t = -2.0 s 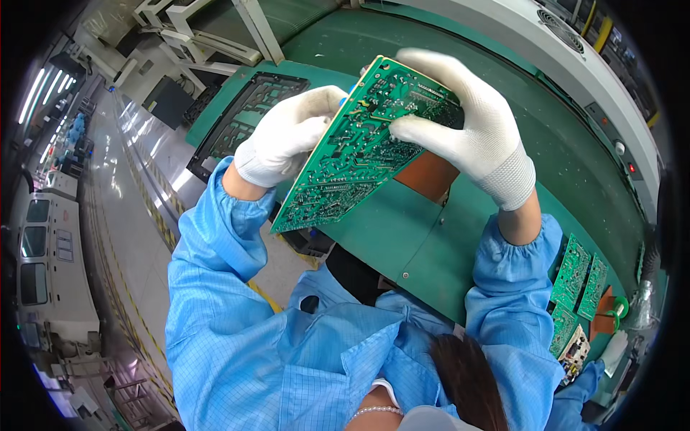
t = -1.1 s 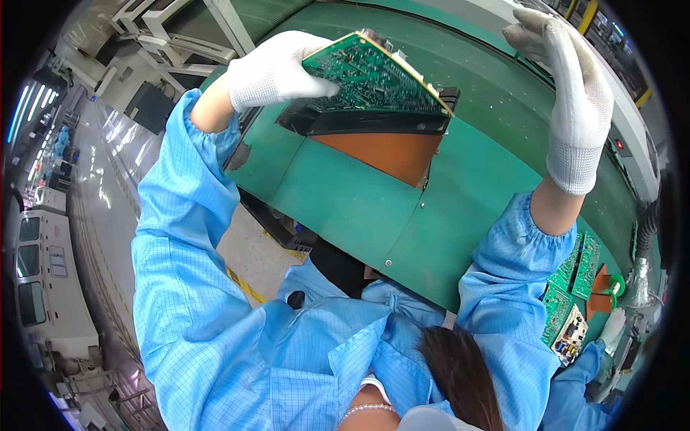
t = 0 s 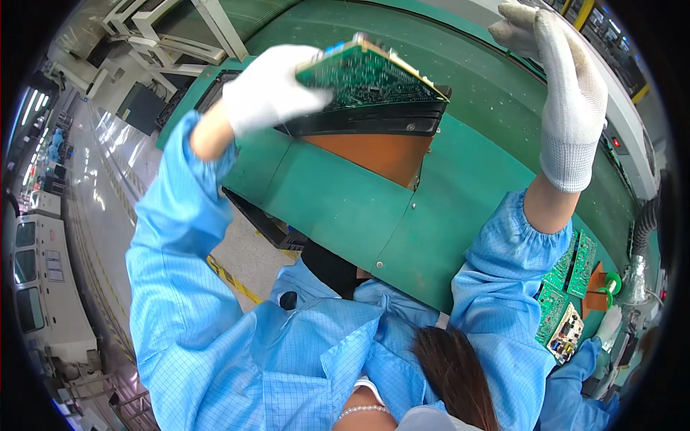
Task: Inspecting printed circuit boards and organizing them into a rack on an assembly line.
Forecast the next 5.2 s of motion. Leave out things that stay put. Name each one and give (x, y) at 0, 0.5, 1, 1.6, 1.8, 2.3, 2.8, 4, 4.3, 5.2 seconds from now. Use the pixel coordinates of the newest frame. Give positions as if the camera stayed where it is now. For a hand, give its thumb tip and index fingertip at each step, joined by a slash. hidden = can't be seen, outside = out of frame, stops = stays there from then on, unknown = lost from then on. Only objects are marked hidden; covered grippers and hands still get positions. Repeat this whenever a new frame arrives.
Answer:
green printed circuit board: (329, 88) (116, 88) (262, 55) (295, 81) (275, 94) (273, 146) (447, 84) (490, 148) (479, 151) (515, 149)
green printed circuit board: (383, 78) (247, 87) (363, 40) (373, 60) (347, 73) (358, 137) (577, 191) (566, 168) (542, 127) (557, 145)
left hand: (322, 99)/(329, 76) (179, 81)/(181, 64) (305, 130)/(313, 116) (306, 167)/(313, 156) (312, 170)/(319, 161) (330, 187)/(329, 176) (302, 169)/(307, 117) (483, 131)/(482, 126) (462, 128)/(469, 130) (477, 127)/(487, 131)
right hand: (548, 17)/(513, 8) (384, 52)/(389, 14) (357, 1)/outside (378, 28)/(394, 14) (374, 53)/(372, 35) (396, 169)/(382, 148) (617, 176)/(604, 149) (565, 136)/(577, 151) (554, 108)/(560, 126) (535, 115)/(532, 125)

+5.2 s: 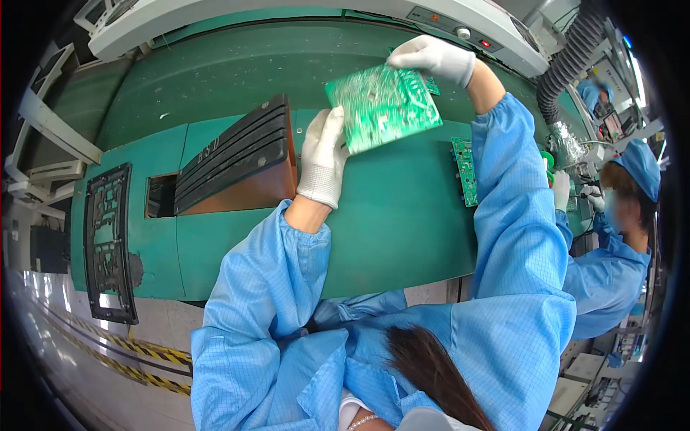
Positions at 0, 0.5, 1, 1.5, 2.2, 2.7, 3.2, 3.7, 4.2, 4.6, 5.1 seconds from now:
green printed circuit board: (383, 107) (327, 53) (371, 57) stops
left hand: (334, 109)/(347, 104) (356, 123)/(357, 122) (334, 122)/(339, 119) (313, 137)/(317, 126) (308, 120)/(313, 119) (314, 126)/(316, 120) (311, 124)/(315, 117) (311, 123)/(312, 119) (314, 127)/(315, 120) (318, 125)/(319, 119) (349, 139)/(350, 127)
right hand: (389, 63)/(390, 73) (350, 54)/(349, 60) (294, 64)/(302, 66) (221, 75)/(211, 103) (207, 101)/(196, 124) (207, 102)/(195, 125) (203, 102)/(192, 127) (199, 103)/(188, 127) (196, 101)/(187, 125) (197, 99)/(186, 123) (246, 85)/(226, 108)

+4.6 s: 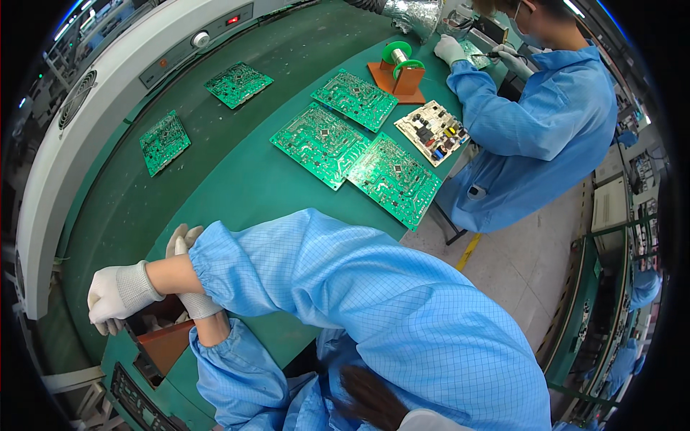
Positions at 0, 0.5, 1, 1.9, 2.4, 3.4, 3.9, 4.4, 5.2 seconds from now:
left hand: (179, 236)/(182, 223) (210, 218)/(205, 206) (213, 213)/(212, 210) (217, 206)/(220, 197) (220, 205)/(223, 196) stops
right hand: (98, 320)/(109, 334) (102, 297)/(112, 311) (130, 271)/(145, 277) (131, 265)/(147, 273) stops

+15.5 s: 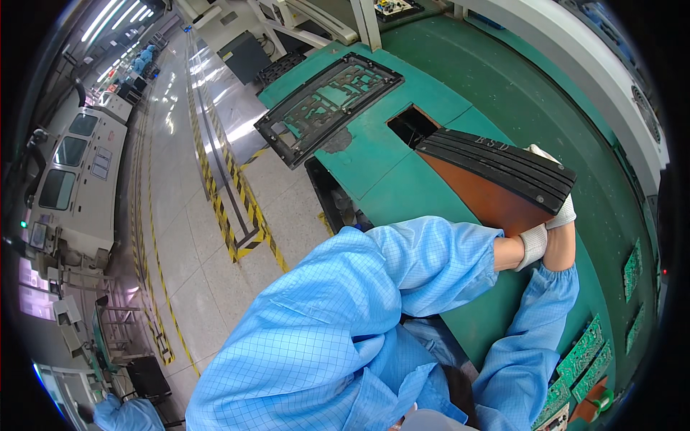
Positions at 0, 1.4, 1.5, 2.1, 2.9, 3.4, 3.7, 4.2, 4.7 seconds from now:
left hand: (539, 229)/(534, 229) (544, 221)/(545, 226) (545, 218)/(547, 224) (543, 210)/(550, 218) (542, 218)/(538, 223) (542, 229)/(536, 228) (548, 222)/(545, 224) (545, 219)/(546, 223) (547, 213)/(555, 217)

